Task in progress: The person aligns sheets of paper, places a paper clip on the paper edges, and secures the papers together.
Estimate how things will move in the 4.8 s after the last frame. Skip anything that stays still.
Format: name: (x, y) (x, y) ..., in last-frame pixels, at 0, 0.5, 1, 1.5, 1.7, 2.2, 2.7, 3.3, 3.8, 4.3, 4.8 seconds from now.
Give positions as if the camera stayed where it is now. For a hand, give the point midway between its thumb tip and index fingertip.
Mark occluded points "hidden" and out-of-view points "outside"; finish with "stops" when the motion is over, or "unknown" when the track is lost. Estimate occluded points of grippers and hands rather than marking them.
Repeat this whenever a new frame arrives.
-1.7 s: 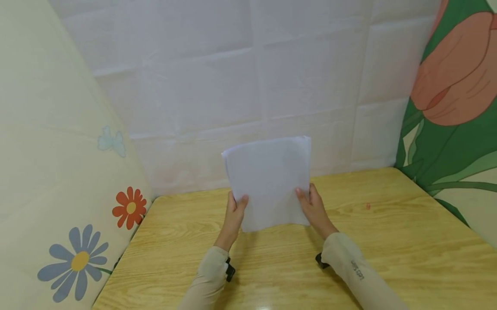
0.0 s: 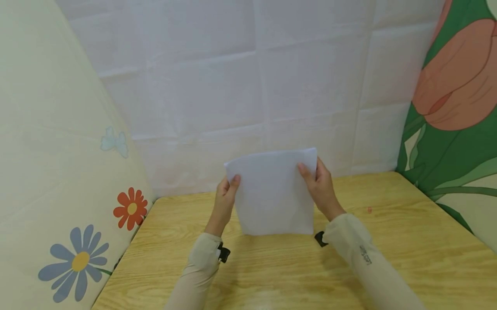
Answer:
left hand: (243, 175) (242, 175) (252, 189) (251, 189) (250, 189) (251, 189) (251, 191) stops
right hand: (303, 163) (302, 164) (300, 167) (295, 187) (296, 203) (302, 224) (298, 216) (302, 164) (309, 153) (310, 152) (301, 187)

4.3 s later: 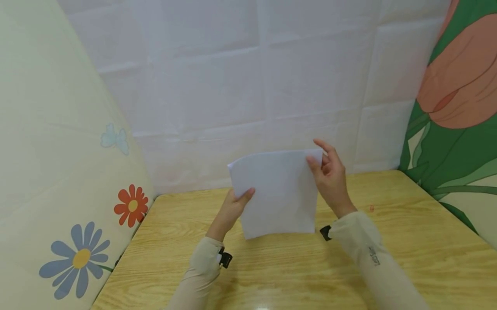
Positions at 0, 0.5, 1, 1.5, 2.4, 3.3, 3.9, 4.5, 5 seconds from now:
stack of white paper sheets: (276, 192) (276, 191) (275, 191) (274, 192) (277, 201) (288, 226) (290, 232) (287, 235) (287, 235)
left hand: (256, 189) (256, 189) (238, 162) (237, 164) (233, 159) (246, 192) (249, 202) stops
right hand: (313, 151) (303, 186) (302, 188) (300, 189) (304, 198) (314, 214) (315, 218) (331, 212) (361, 196)

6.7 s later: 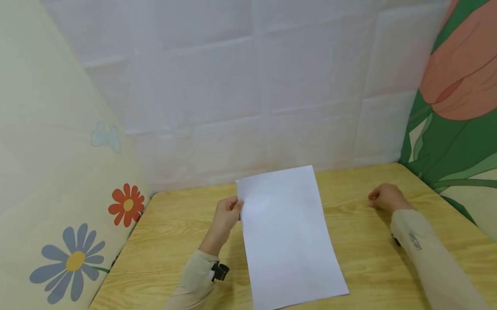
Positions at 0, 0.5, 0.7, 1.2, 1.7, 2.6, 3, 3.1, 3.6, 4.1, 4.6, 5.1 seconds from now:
stack of white paper sheets: (287, 235) (288, 236) (289, 236) (290, 236) (289, 236) (291, 237) (294, 237) (295, 237) (295, 238) (297, 239) stops
pink paper clip: hidden hidden hidden hidden (360, 193) (330, 171) (322, 171) (321, 171) (303, 174) (291, 177) (282, 179) (274, 181)
left hand: (246, 203) (247, 206) (247, 207) (249, 205) (249, 205) (250, 207) (253, 206) (254, 205) (255, 207) (258, 207) stops
right hand: (376, 203) (378, 205) (379, 205) (379, 206) (366, 194) (336, 168) (329, 170) (326, 170) (310, 175) (297, 177) (287, 179) (280, 182)

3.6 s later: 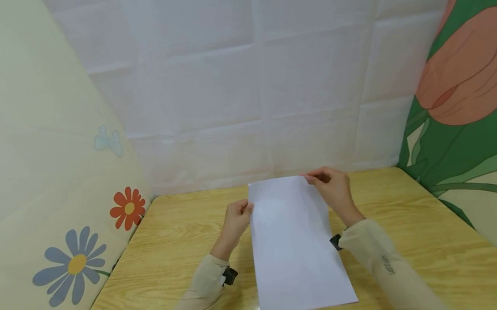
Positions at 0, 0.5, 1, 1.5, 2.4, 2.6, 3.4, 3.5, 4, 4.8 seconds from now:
stack of white paper sheets: (296, 240) (298, 241) (299, 242) (301, 243) (300, 244) (300, 245) (301, 247) (301, 246) (302, 248) (305, 249)
pink paper clip: (304, 176) (291, 179) (283, 180) (275, 182) (268, 185) stops
left hand: (255, 210) (259, 210) (261, 208) (262, 209) (261, 211) (261, 211) (264, 212) (264, 212) (265, 213) (267, 214)
right hand: (310, 177) (298, 179) (287, 181) (281, 184) (273, 187) (272, 187) (270, 188) stops

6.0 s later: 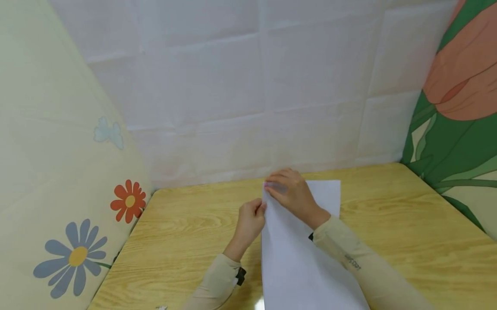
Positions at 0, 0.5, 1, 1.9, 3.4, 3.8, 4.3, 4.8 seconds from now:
stack of white paper sheets: (306, 245) (306, 245) (305, 244) (294, 237) (299, 224) (299, 228) (295, 235) (294, 242)
pink paper clip: (266, 184) (265, 185) (262, 186) (245, 185) (256, 171) (260, 171) (257, 182) (259, 189)
left hand: (266, 211) (267, 211) (266, 208) (252, 205) (267, 227) (266, 228) (266, 236) (267, 245)
right hand: (268, 186) (267, 187) (277, 180) (327, 227) (336, 211) (326, 215) (320, 227) (315, 237)

